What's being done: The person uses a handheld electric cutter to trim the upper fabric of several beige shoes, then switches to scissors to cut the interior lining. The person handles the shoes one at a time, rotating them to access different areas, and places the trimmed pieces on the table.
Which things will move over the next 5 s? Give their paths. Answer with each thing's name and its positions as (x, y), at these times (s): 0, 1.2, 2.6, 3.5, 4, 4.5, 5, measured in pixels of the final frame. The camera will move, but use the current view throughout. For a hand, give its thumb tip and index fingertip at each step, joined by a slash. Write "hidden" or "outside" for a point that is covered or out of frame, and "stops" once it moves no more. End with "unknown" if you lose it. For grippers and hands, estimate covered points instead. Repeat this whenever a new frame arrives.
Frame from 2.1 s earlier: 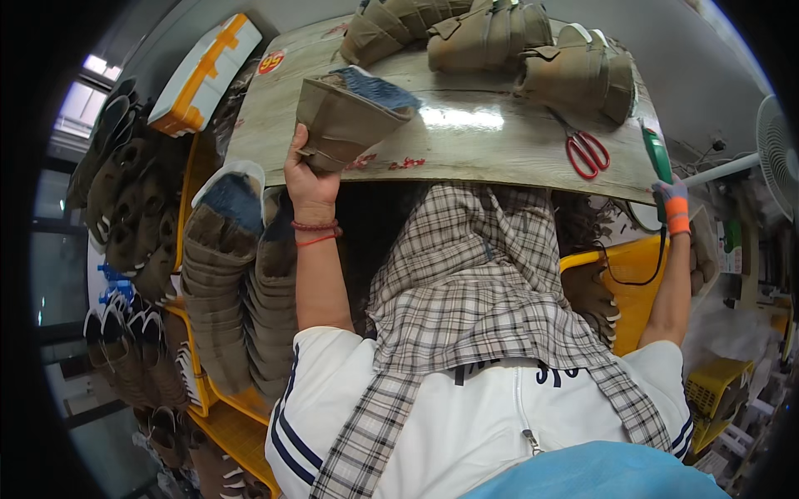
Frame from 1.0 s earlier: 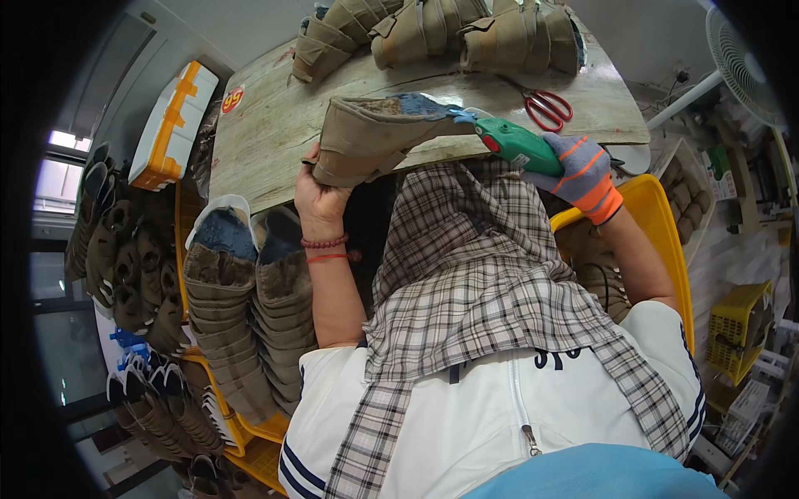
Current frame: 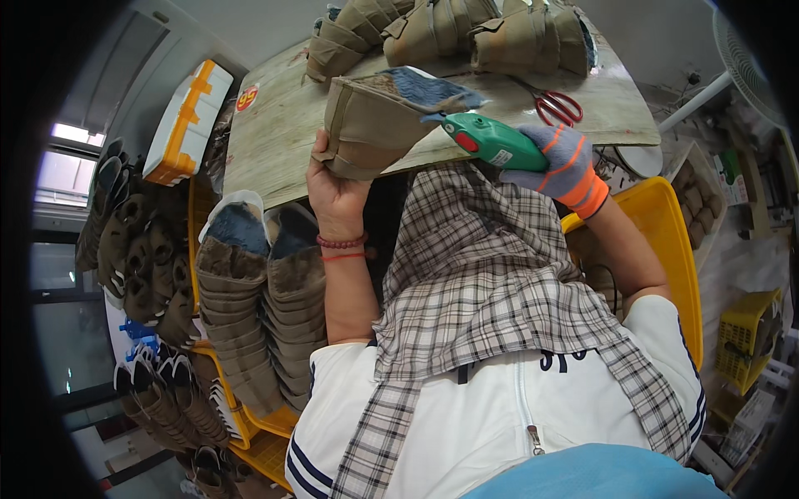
green electric cutter: (494, 142) (455, 88) (509, 80) (529, 110) (484, 112) (487, 95) (495, 74)
beige shoe upper: (377, 122) (354, 89) (305, 121) (277, 136) stops
beige shoe upper: (412, 37) (412, 37) (412, 37) (410, 41) (369, 74) (384, 61) (396, 63)
left hand: (315, 137)/(336, 113) (409, 158)/(409, 141) (349, 164)/(339, 160) (404, 68)/(403, 58) (370, 111)/(358, 92) (408, 127)/(402, 129) (423, 148)/(431, 131)
right hand: (504, 176)/(516, 135) (459, 118)/(472, 114) (518, 96)/(521, 106) (533, 130)/(539, 134) (486, 143)/(503, 124) (489, 126)/(502, 115) (504, 92)/(505, 107)

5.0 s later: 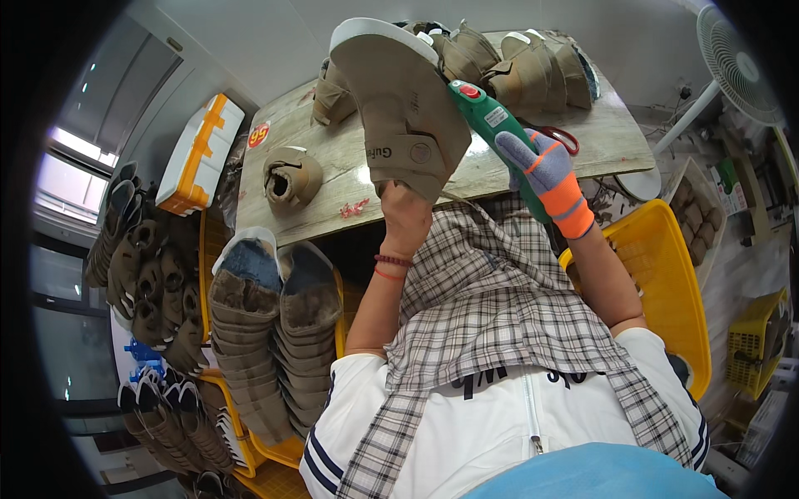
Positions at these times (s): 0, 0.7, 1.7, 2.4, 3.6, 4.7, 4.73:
green electric cutter: (492, 119) (484, 153) (520, 131) (491, 178) (508, 162) (520, 148) (514, 148)
beige shoe upper: (402, 112) (376, 119) (378, 154) (372, 169) (278, 150) (269, 150) (269, 150)
beige shoe upper: (427, 91) (427, 91) (427, 91) (427, 91) (427, 91) (410, 103) (405, 108)
left hand: (428, 190)/(435, 174) (411, 183)/(406, 172) (328, 169)/(336, 153) (317, 177)/(315, 176) (302, 190)/(292, 189) (406, 120)/(402, 110) (400, 125)/(395, 114)
right hand: (500, 136)/(502, 149) (488, 181)/(502, 166) (523, 155)/(533, 147) (502, 208)/(513, 174) (512, 190)/(521, 168) (519, 171)/(539, 157) (514, 172)/(533, 159)

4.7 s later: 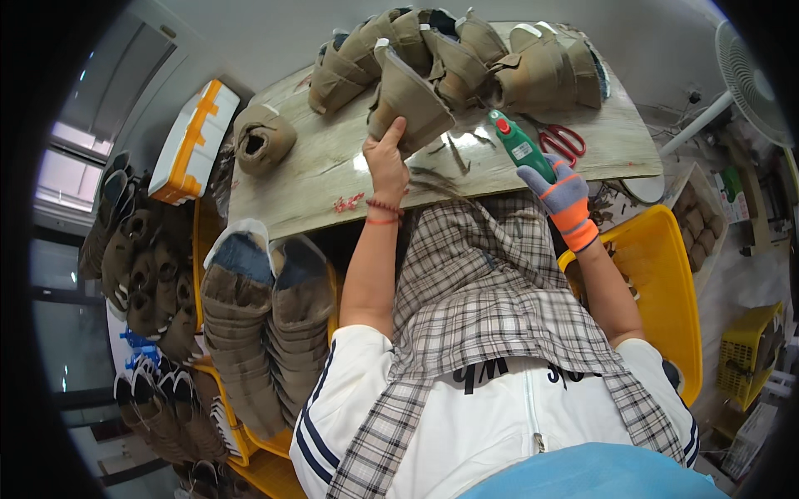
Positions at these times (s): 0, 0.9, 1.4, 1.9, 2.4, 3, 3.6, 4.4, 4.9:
green electric cutter: (521, 147) (488, 143) (495, 120) (513, 167) (502, 180) (486, 177) (466, 156) (533, 152) (540, 155)
beige shoe upper: (407, 102) (403, 115) (417, 114) (359, 155) (367, 158) (371, 156) (357, 137) (249, 117) (259, 128)
left hand: (401, 117)/(396, 105) (427, 160)/(419, 156) (447, 186)/(442, 178) (298, 154)/(309, 138) (302, 161)/(305, 155) (312, 160)/(318, 154) (340, 163)/(333, 133) (267, 160)/(261, 159) (348, 126)/(344, 124)
right hand: (519, 173)/(539, 159) (490, 176)/(506, 160) (502, 147)/(505, 148) (515, 196)/(532, 164) (509, 209)/(524, 174) (493, 210)/(505, 171) (470, 190)/(486, 150) (530, 179)/(541, 162) (540, 182)/(552, 170)

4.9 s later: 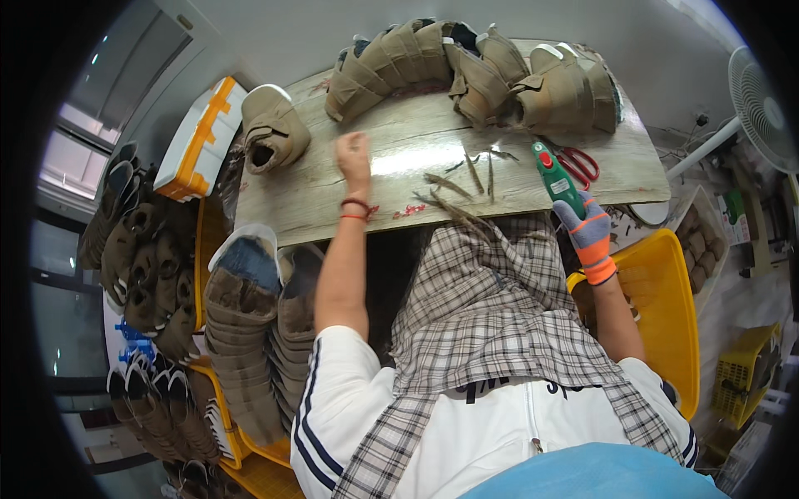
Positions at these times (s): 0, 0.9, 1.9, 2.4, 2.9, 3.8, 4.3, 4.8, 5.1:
green electric cutter: (557, 180) (506, 194) (518, 161) (540, 142) (530, 193) (518, 193) (503, 182) (489, 169) (494, 161)
beige shoe upper: (476, 85) (415, 147) (442, 131) (462, 153) (388, 159) (403, 162) (390, 145) (395, 138) (392, 132)
left hand: (367, 135)/(363, 133) (398, 167)/(390, 149) (464, 197)/(458, 191) (452, 216)/(454, 198) (318, 158)/(327, 148) (341, 158)/(352, 150) (341, 161)/(349, 136) (384, 172)/(379, 147) (400, 190)/(399, 181)
right hand: (556, 206)/(568, 195) (506, 222)/(524, 201) (523, 187)/(526, 184) (543, 170)/(542, 173) (532, 222)/(550, 189) (523, 224)/(535, 189) (505, 216)/(521, 178) (493, 203)/(504, 169) (498, 195)/(512, 164)

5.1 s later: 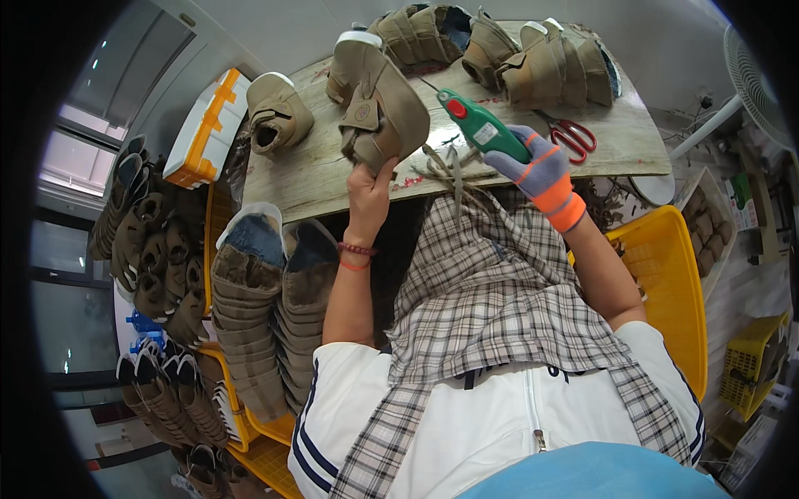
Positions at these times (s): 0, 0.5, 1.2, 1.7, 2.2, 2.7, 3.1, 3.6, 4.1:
green electric cutter: (482, 128) (546, 153) (546, 145) (513, 149) (518, 135) (536, 156) (541, 162) (529, 159) (513, 147)
beige shoe upper: (381, 106) (352, 156) stops
beige shoe upper: (531, 71) (531, 71) (459, 58) (339, 117) (326, 130) (394, 137) (393, 136) (408, 132) (412, 121)
left hand: (392, 162)/(391, 154) (443, 99)/(440, 100) (440, 63)/(437, 57) (307, 129)/(312, 115) (253, 145)/(265, 124) (319, 123)/(333, 108) (325, 121)/(333, 110) (340, 118)/(356, 105) (350, 116)/(364, 98)
right hand: (486, 161)/(500, 132) (546, 178)/(563, 160) (542, 168)/(562, 153) (513, 176)/(532, 147) (516, 167)/(537, 132) (542, 188)/(555, 150) (545, 193)/(558, 154) (539, 191)/(550, 150) (517, 180)/(529, 137)

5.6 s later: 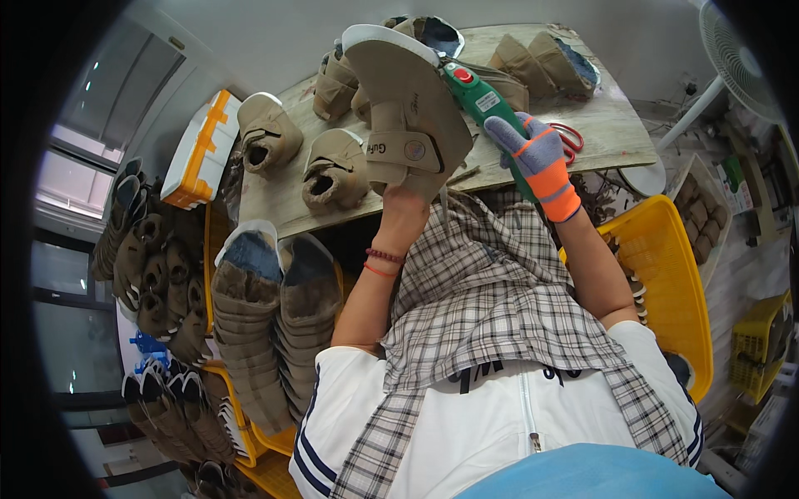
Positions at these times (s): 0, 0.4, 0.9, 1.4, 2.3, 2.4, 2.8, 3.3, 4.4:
green electric cutter: (484, 102) (539, 118) (539, 129) (506, 145) (462, 140) (463, 137) (478, 116) (524, 126) (487, 155)
beige shoe upper: (409, 115) (318, 154) (305, 154) stops
beige shoe upper: (393, 83) (393, 83) (393, 83) (391, 112) (363, 118) (365, 116) (391, 112) (371, 148) (369, 144)
left hand: (420, 196)/(425, 185) (322, 210)/(316, 206) (360, 111)/(351, 113) (387, 130)/(385, 120) (398, 157)/(389, 147) (404, 161)/(396, 153) (422, 180)/(419, 170) (327, 150)/(335, 131) (314, 145)/(330, 129)
right hand: (491, 123)/(493, 128) (539, 137)/(539, 141) (542, 148)/(546, 149) (507, 167)/(524, 153) (467, 172)/(481, 147) (467, 168)/(481, 146) (486, 140)/(487, 138) (522, 152)/(533, 134) (494, 183)/(502, 143)

